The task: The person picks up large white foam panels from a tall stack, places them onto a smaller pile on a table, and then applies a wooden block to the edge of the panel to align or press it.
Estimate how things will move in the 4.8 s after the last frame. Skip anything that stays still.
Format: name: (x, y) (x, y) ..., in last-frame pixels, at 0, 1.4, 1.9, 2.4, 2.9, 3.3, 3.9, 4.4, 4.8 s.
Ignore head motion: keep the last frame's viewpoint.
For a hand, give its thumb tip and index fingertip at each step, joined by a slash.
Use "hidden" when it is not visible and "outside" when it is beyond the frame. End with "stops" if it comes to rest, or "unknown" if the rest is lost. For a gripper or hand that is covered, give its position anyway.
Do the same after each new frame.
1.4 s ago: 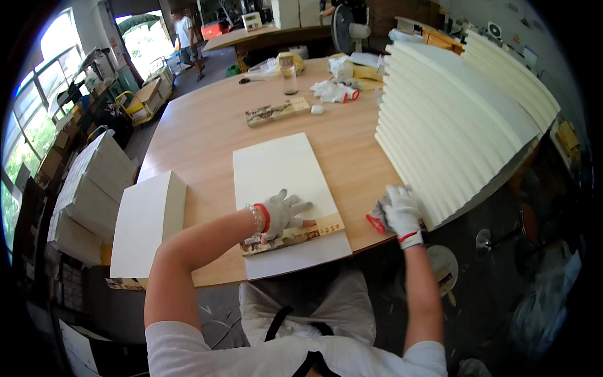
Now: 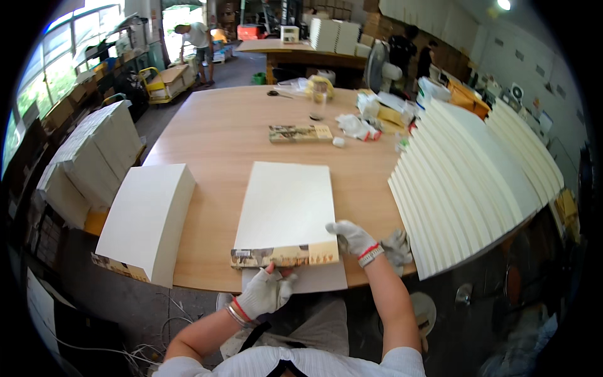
white paper pad: (286, 209) (144, 219) (147, 217) (142, 208) stops
white paper pad: (490, 146) (490, 146) (490, 146) (490, 146) (510, 171) (509, 163) (496, 148) (494, 147) (413, 154)
left hand: (274, 261)/(293, 270) (121, 263)/(106, 265) (123, 273)/(107, 269) (160, 269)/(159, 244) (491, 179)/(493, 162) (492, 165)/(484, 153) (485, 138)/(485, 146) (496, 145)/(491, 149) (340, 148)/(346, 138)
right hand: (330, 222)/(320, 226) (211, 165)/(206, 168) (206, 149)/(197, 158) (375, 206)/(379, 187) (462, 230)/(478, 228) (464, 226)/(477, 228) (463, 222)/(476, 221) (508, 255)/(495, 242) (474, 208)/(442, 201)

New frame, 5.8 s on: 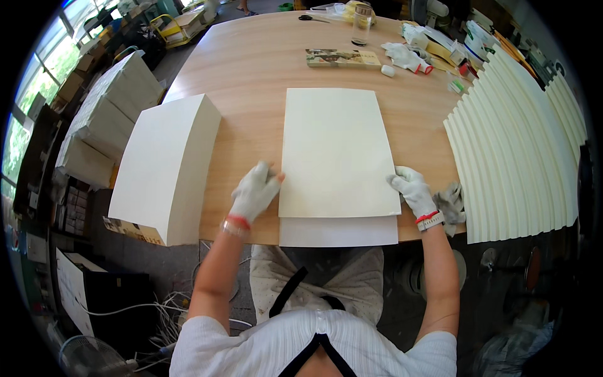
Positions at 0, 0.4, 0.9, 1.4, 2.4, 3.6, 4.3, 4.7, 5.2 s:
white paper pad: (336, 153) (336, 154) (339, 156) (339, 152) (338, 146) (345, 149) (329, 144) (283, 140) (159, 170)
loose grey work glove with red cuff: (450, 205) (450, 205) (450, 205) (450, 205) (450, 205) (430, 207) (441, 208) stops
printed paper header strip: (338, 230) (338, 230) (338, 230) (350, 230) (333, 203) (344, 207) (327, 194) (264, 201) (143, 225)
left hand: (280, 180)/(270, 169) (278, 233)/(273, 209) (280, 231)/(271, 200) (296, 245)/(316, 200) (305, 181)/(335, 161) (318, 199)/(361, 208) (308, 192)/(312, 202) (261, 195)/(257, 192) (136, 215)/(121, 221)
right hand: (388, 176)/(385, 172) (387, 175)/(388, 181) (396, 173)/(398, 176) (386, 200)/(380, 201) (372, 193)/(380, 184) (426, 198)/(431, 194) (377, 136)/(372, 146) (345, 127)/(339, 121) (186, 141)/(203, 139)

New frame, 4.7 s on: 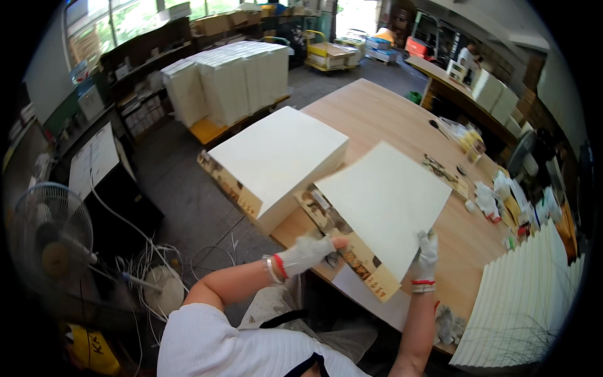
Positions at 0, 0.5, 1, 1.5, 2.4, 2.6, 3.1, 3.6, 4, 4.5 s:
white paper pad: (382, 212) (275, 159) (290, 150) stops
printed paper header strip: (347, 243) (232, 184) (230, 179) stops
left hand: (344, 238)/(338, 233) (226, 172)/(206, 163) (247, 210)/(211, 181) (326, 285)/(356, 260) unknown
right hand: (422, 231)/(420, 224) (310, 157)/(321, 166) (356, 242)/(376, 209) (381, 329)/(401, 299) outside unknown

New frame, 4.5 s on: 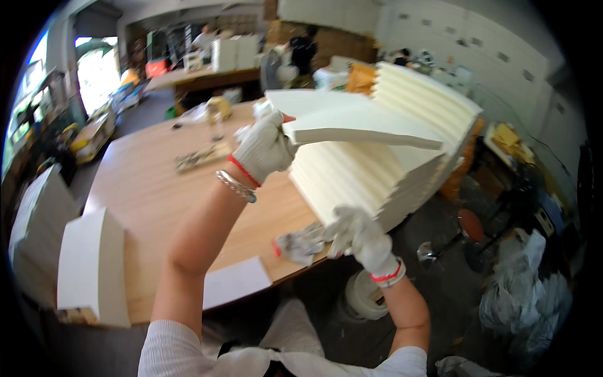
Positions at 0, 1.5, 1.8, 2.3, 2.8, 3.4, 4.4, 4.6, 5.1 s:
white paper pad: (349, 121) (205, 238) (205, 239) (203, 237) (201, 232) (203, 233) (202, 227) (205, 228) (203, 234)
loose grey work glove with red cuff: (300, 244) (300, 244) (300, 244) (300, 244) (300, 244) (300, 244) (195, 288) (189, 288) (305, 241)
printed paper header strip: (236, 281) (236, 281) (236, 281) (236, 281) (217, 282) (215, 275) (222, 278) (221, 276) (217, 275)
left hand: (280, 111)/(297, 114) (186, 310)/(173, 290) (185, 311)/(173, 292) (193, 308)/(177, 279) (185, 289)/(185, 283) (185, 284)/(179, 265) (198, 271)/(233, 267) (197, 275)/(232, 267) (195, 279)/(213, 253)
right hand: (362, 222)/(337, 211) (246, 237)/(259, 242) (246, 237)/(255, 241) (241, 244)/(248, 244) (248, 268)/(249, 264) (248, 260)/(252, 254) (176, 306)/(176, 298) (172, 304)/(174, 300) (249, 242)/(259, 237)

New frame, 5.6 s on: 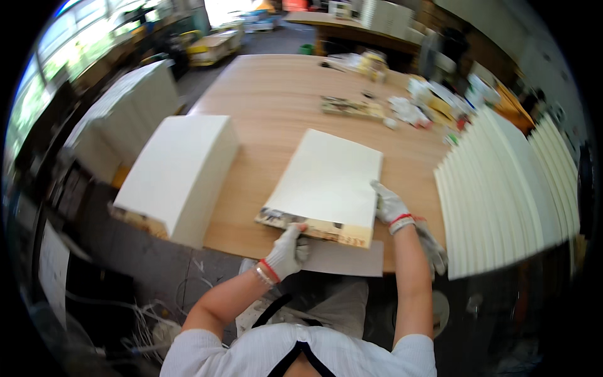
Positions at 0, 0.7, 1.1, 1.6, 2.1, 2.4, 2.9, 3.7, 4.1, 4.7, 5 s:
white paper pad: (325, 187) (170, 174) (171, 170) (178, 161) stops
white paper pad: (523, 160) (523, 160) (523, 160) (523, 160) (523, 160) (523, 160) (523, 177) (523, 176) (526, 176) (520, 168) (519, 159)
printed paper header strip: (314, 229) (155, 220) (153, 213) (139, 217) stops
left hand: (305, 224)/(300, 234) (138, 206)/(115, 205) (137, 206)/(125, 206) (278, 275)/(268, 248) (361, 228)/(383, 210) (525, 195)/(530, 179) (520, 188)/(530, 183) (525, 201)/(541, 184) (535, 196)/(545, 169) (532, 165)/(527, 176) (516, 147)/(516, 153)
right hand: (373, 184)/(367, 186) (209, 148)/(222, 149) (205, 152)/(226, 151) (396, 249)/(396, 244) (462, 257)/(468, 242) (505, 248)/(512, 246) (498, 249)/(505, 250) (534, 252)/(529, 240) (559, 265)/(553, 256) (464, 294)/(461, 278) (447, 263)/(439, 251)

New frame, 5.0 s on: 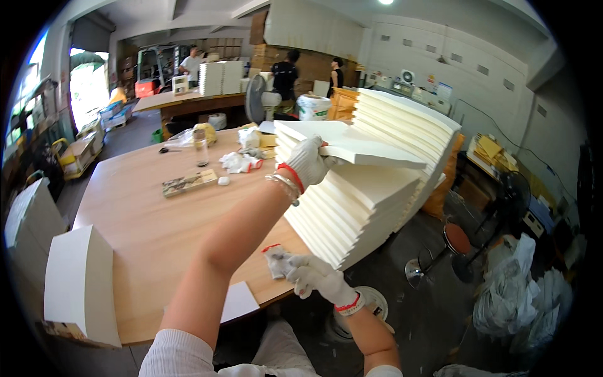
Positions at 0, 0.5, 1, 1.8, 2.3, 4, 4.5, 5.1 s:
white paper pad: (349, 143) (209, 235) (205, 262) (203, 266) (200, 265) (201, 259) (201, 261) (195, 261)
loose grey work glove with red cuff: (279, 261) (279, 261) (279, 261) (279, 261) (279, 261) (275, 267) (183, 307) (292, 262)
printed paper header strip: (236, 302) (236, 302) (236, 302) (236, 302) (236, 302) (213, 300) (213, 303) (207, 301)
left hand: (321, 139)/(324, 143) (163, 251)/(169, 235) (168, 276)/(168, 276) (179, 332)/(166, 312) (176, 331)/(161, 307) (194, 300)/(228, 291) (197, 301)/(231, 293) (193, 298)/(212, 285)
right hand: (301, 269)/(291, 263) (255, 232)/(252, 235) (241, 259)/(240, 259) (240, 263)/(243, 267) (239, 260)/(244, 259) (281, 265)/(277, 258) (168, 329)/(171, 324) (253, 265)/(258, 254)

